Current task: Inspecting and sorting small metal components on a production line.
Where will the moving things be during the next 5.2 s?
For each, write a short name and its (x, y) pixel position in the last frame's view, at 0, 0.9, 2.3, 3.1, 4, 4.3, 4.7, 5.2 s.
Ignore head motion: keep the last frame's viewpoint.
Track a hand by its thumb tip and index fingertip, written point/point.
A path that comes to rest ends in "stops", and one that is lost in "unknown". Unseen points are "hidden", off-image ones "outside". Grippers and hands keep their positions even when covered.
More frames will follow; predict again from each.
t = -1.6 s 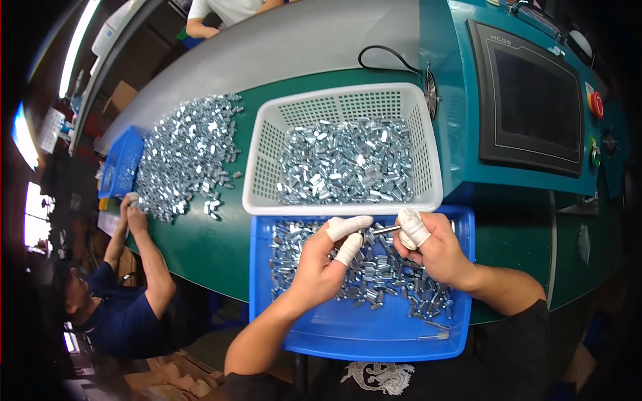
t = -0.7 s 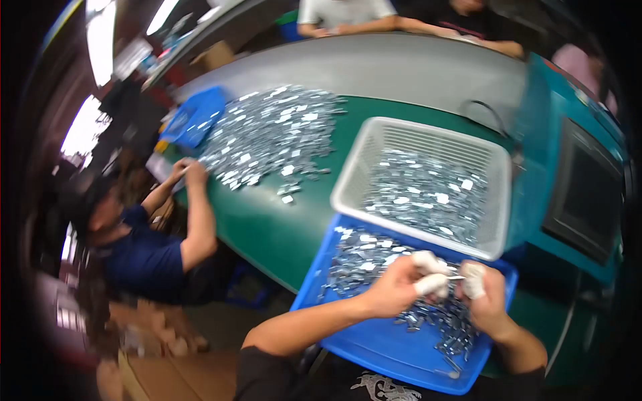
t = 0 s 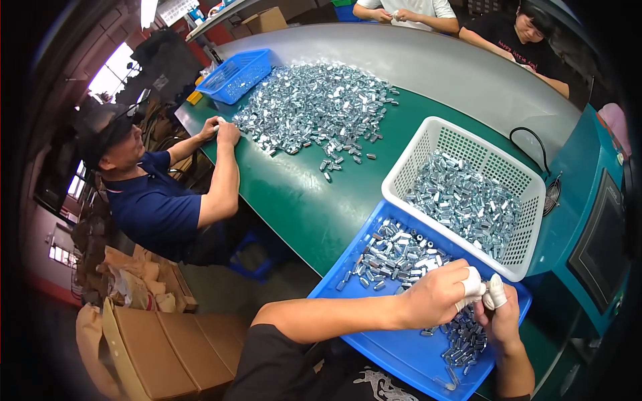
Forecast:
steel thread gauge rod: (487, 288) (485, 284) (488, 280) (500, 284) (494, 268) (489, 271) stops
left hand: (475, 297)/(481, 289) (479, 292)/(483, 279) (473, 284)/(476, 269) (486, 284)/(481, 282) (458, 241)/(464, 225) (441, 290)/(450, 281) (437, 291)/(444, 280) (462, 273)/(469, 260)
right hand: (498, 276)/(479, 298) (498, 269)/(481, 307) (502, 275)/(489, 289) (511, 279)/(494, 287) (513, 260)/(493, 289) (506, 264)/(487, 288) (502, 267)/(483, 280) (502, 270)/(484, 291)

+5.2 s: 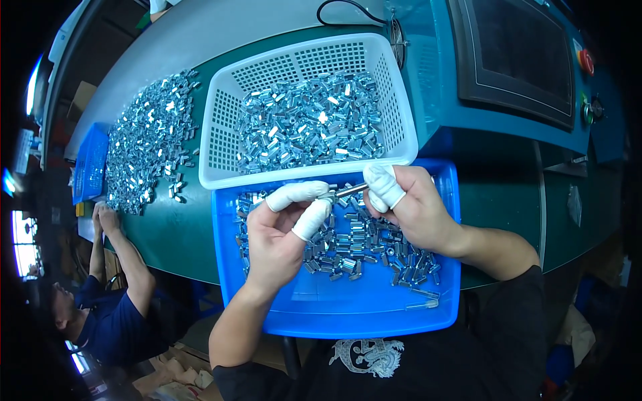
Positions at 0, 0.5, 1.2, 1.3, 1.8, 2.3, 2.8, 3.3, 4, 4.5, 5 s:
steel thread gauge rod: (353, 189) (357, 206) (367, 209) (365, 210) (362, 178) (376, 179) (379, 179) (375, 181) (363, 194) (366, 202) (368, 175)
silver hex coupling nut: (327, 196) (345, 212) (350, 220) (350, 219) hidden hidden hidden hidden hidden hidden hidden
silver hex coupling nut: hidden hidden hidden hidden hidden hidden (342, 196) (345, 199) (348, 203) (353, 212) (280, 168)
left hand: (324, 209)/(323, 187) (345, 222)/(340, 211) (353, 229)/(344, 205) (350, 226)/(346, 205) (310, 194)/(302, 187) (346, 224)/(336, 216) (349, 209)/(342, 197) (351, 207)/(344, 197) (347, 213)/(344, 195) (354, 219)/(346, 203) (289, 176)/(275, 156)
right hand: (372, 171)/(370, 206) (365, 186)/(372, 222) (362, 179)/(387, 236) (362, 179)/(388, 237) (381, 153)/(381, 200) (388, 155)/(382, 195) (394, 156)/(382, 182) (391, 164)/(382, 180) (371, 176)/(369, 206) (365, 174)/(361, 220) (381, 154)/(383, 202)

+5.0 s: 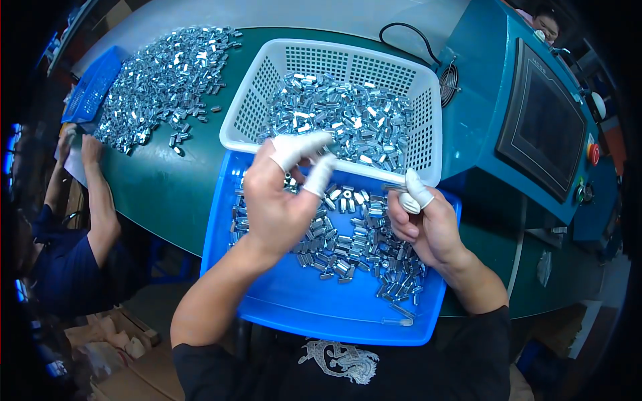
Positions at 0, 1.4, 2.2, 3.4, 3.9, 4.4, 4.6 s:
steel thread gauge rod: (395, 187) (378, 207) (390, 208) (414, 185) (398, 190) (380, 202) (373, 210)
left hand: (327, 164)/(324, 140) (351, 217)/(360, 200) (370, 222)/(377, 204) (349, 211)/(340, 191) (338, 210)/(329, 204) (329, 182)/(340, 184) (340, 198)/(339, 188)
right hand: (412, 173)/(402, 215) (398, 193)/(393, 226) (402, 193)/(390, 221) (434, 173)/(413, 197) (422, 180)/(399, 200) (403, 187)/(391, 224) (391, 194)/(390, 234)

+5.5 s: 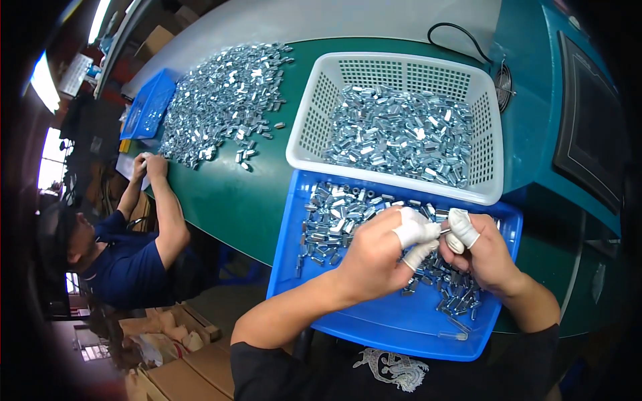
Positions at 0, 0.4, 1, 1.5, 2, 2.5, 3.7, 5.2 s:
steel thread gauge rod: (445, 231) (454, 226) (456, 205) (451, 209) (443, 226) (437, 237) (464, 206) (427, 233)
silver hex coupling nut: (434, 237) (446, 228) hidden hidden hidden hidden hidden hidden
silver hex coupling nut: hidden hidden hidden hidden (420, 229) (427, 240) hidden hidden
left hand: (427, 246)/(436, 234) (439, 257)/(437, 203) (381, 183)/(382, 158) (388, 245)/(392, 231) (418, 237)/(424, 219) (425, 247)/(430, 235) (397, 192)/(395, 181) (412, 242)/(407, 230)
right hand: (454, 214)/(450, 256) (460, 201)/(447, 244) (479, 183)/(469, 232) (473, 188)/(458, 228) (463, 212)/(454, 242) (445, 228)/(443, 258) (483, 182)/(472, 231) (443, 232)/(436, 243)

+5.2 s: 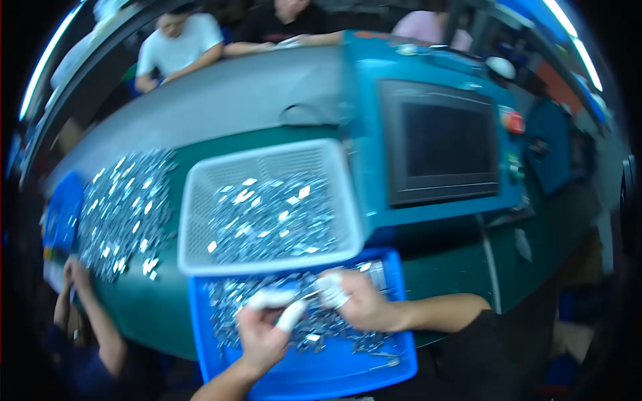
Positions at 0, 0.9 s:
silver hex coupling nut: (297, 300) (310, 297)
left hand: (301, 306)/(293, 298) (314, 301)/(317, 303)
right hand: (324, 290)/(323, 299) (331, 286)/(338, 307)

